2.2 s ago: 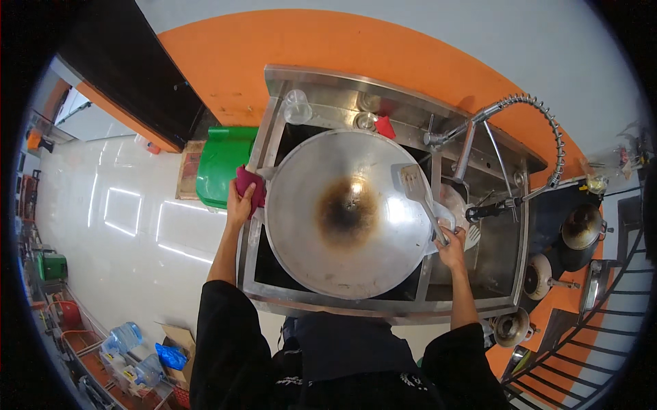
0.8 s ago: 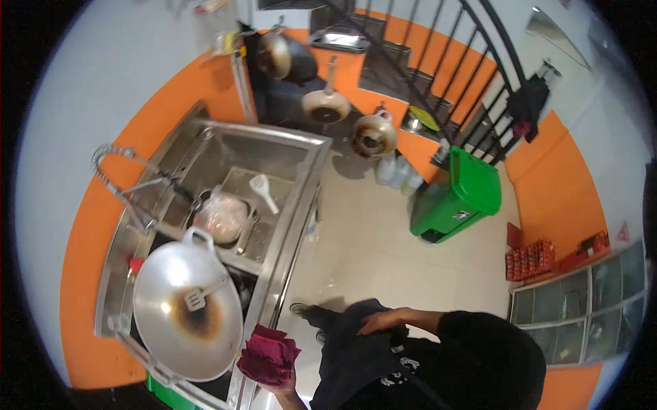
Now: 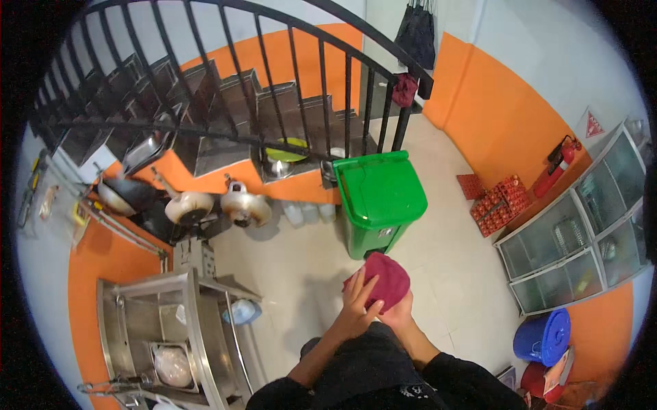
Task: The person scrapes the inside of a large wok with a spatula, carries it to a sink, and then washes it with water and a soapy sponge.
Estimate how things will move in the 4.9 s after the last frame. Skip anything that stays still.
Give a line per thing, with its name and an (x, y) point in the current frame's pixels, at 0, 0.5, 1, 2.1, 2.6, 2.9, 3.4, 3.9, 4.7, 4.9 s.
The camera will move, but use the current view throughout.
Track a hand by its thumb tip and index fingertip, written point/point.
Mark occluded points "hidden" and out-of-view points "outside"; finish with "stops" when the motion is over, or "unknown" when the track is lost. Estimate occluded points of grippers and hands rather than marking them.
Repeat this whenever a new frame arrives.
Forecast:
maroon cloth: (380, 282) (416, 122) (326, 5) hidden hidden hidden hidden hidden hidden hidden
left hand: (379, 300)/(371, 276) (259, 305)/(267, 307) (270, 289)/(276, 290) (406, 370)/(406, 365) outside outside outside outside unknown
right hand: (398, 276)/(382, 267) (444, 118)/(427, 105) outside (314, 314)/(310, 308) (240, 403)/(242, 401) outside/(216, 406) outside outside (198, 408)/(200, 409) (190, 406)/(194, 409)

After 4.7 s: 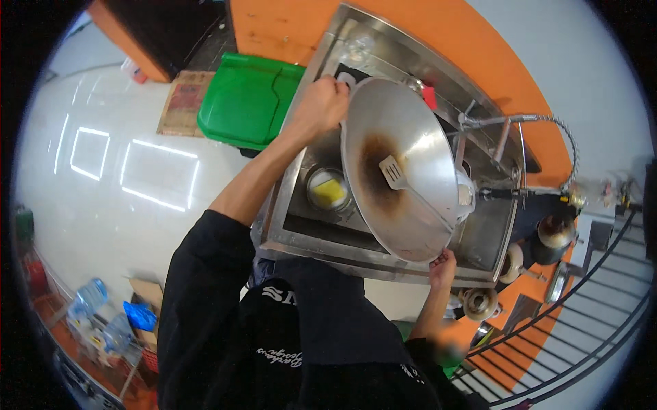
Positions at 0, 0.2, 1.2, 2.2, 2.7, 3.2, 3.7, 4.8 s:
large silver wok: (400, 169) (401, 171) (408, 171) (405, 166) (386, 168) (379, 166) stops
metal bowl with yellow sponge: (327, 190) (327, 190) hidden (329, 214) (304, 243) (291, 245) (342, 207) (339, 72)
left hand: (344, 84)/(336, 91) (355, 81)/(342, 92) (372, 69)/(361, 77) (359, 70)/(356, 81) (309, 101)/(304, 104) (295, 112)/(291, 113) (297, 122)/(288, 108) (290, 145)/(283, 129)
right hand: (445, 251)/(443, 254) (455, 250)/(449, 250) (360, 191)/(363, 188) (352, 233)/(352, 222) (332, 255)/(330, 246) (318, 257)/(316, 245) (364, 227)/(363, 216) (356, 91)/(355, 94)

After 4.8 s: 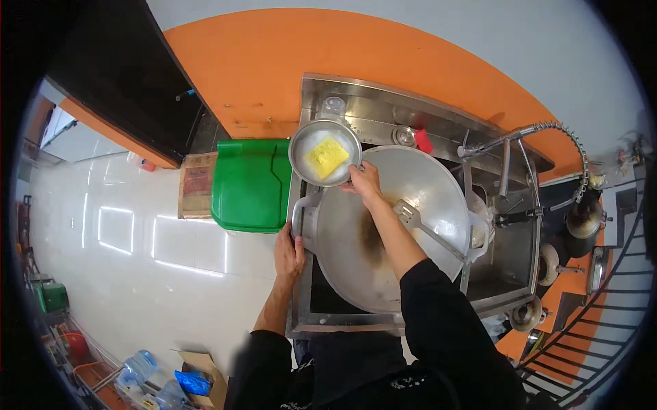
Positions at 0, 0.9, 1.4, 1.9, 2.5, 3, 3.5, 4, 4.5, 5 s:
left hand: (299, 237)/(289, 222) (298, 236)/(280, 221) (286, 234)/(273, 218) (315, 270)/(295, 262) (356, 308)/(353, 297) (374, 293)/(375, 283) (433, 236)/(433, 230) (463, 192)/(467, 190) (458, 192)/(465, 197) (456, 190)/(459, 192)
right hand: (349, 165)/(349, 165) (445, 154)/(464, 137) (472, 193)/(471, 186) (544, 220)/(545, 207) (517, 220)/(512, 204) (508, 211)/(505, 203) (510, 209)/(497, 200) (489, 198)/(481, 198) (473, 171)/(467, 175) (452, 176)/(439, 179)

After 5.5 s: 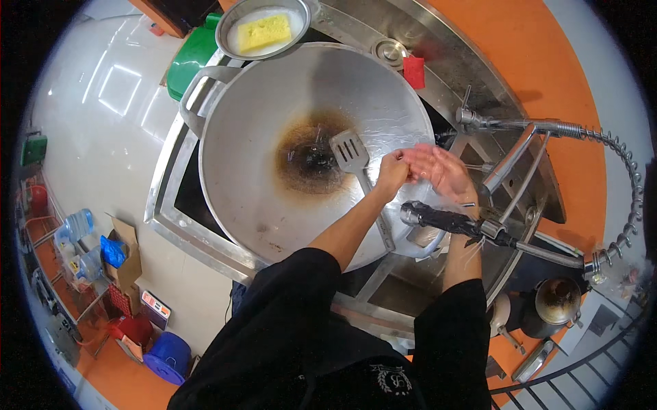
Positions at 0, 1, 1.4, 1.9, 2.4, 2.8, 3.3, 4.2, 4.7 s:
slotted metal spatula: (362, 180) (362, 180) (362, 180) (362, 180) (362, 180) (362, 180) (352, 169) (295, 199) (278, 203)
spring-neck spray faucet: (539, 190) (548, 198) (536, 206) (541, 206) (543, 198) (545, 192) stops
left hand: (411, 154)/(415, 154) (513, 222)/(526, 189) stops
right hand: (439, 145)/(420, 141) (462, 262)/(461, 250) (407, 225)/(429, 217) (438, 257)/(452, 250) (451, 228)/(467, 223) (415, 253)/(434, 244) (342, 132)/(354, 125) (303, 221)/(311, 210) (295, 224)/(300, 210)

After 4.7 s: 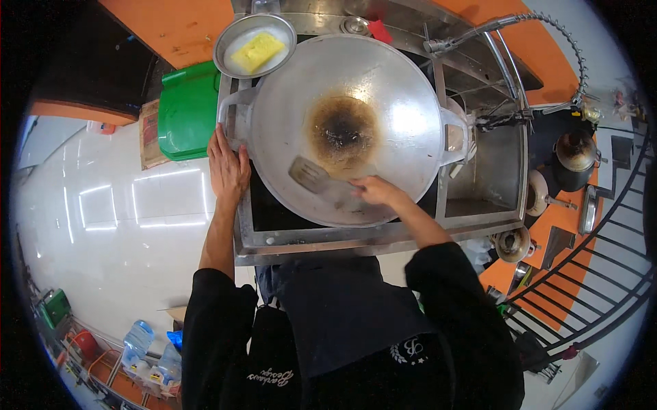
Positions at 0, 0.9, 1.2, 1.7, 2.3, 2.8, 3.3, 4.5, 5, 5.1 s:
slotted metal spatula: (331, 184) (355, 132) (373, 145) (317, 171) (324, 172) (399, 183) (462, 215) (406, 180) stops
left hand: (243, 146)/(218, 124) (244, 145)/(220, 123) (245, 144)/(221, 123) (245, 143)/(221, 121) (243, 145)/(220, 123) (327, 140)/(323, 118) (413, 156)/(410, 137) (385, 180)/(381, 163) (317, 200)/(315, 176) (314, 170)/(309, 145)
right hand: (358, 190)/(354, 178) (366, 154)/(369, 145) (379, 165)/(384, 155) (341, 194)/(341, 176) (352, 192)/(349, 180) (415, 215)/(418, 206) (472, 241)/(472, 236) (432, 206)/(432, 196) (432, 201)/(432, 191) (430, 200)/(431, 190)

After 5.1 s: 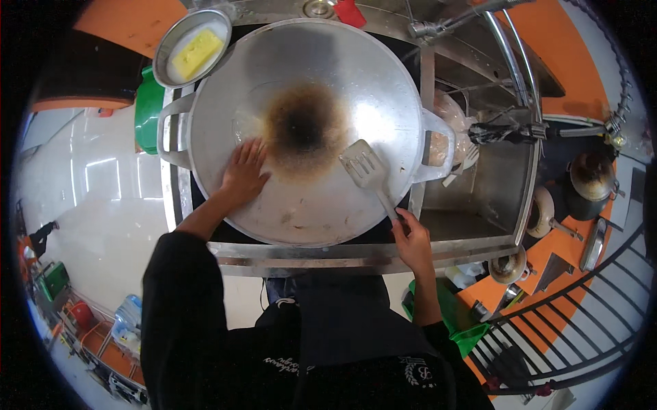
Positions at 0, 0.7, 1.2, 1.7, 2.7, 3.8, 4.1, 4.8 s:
slotted metal spatula: (377, 186) (352, 176) (358, 181) (376, 181) (368, 185) (321, 148) (316, 160) (315, 159)
left hand: (271, 175)/(267, 147) (248, 164)/(238, 137) (313, 167)/(303, 142) (316, 76)/(303, 54) (290, 99)/(298, 91) (269, 175)/(275, 170) (248, 182)/(257, 173) (227, 183)/(233, 174)
right hand: (395, 221)/(399, 209) (378, 210)/(380, 198) (380, 220)/(384, 208) (394, 221)/(397, 211) (389, 228)/(392, 216) (340, 176)/(345, 167) (338, 183)/(342, 174) (331, 185)/(337, 178)

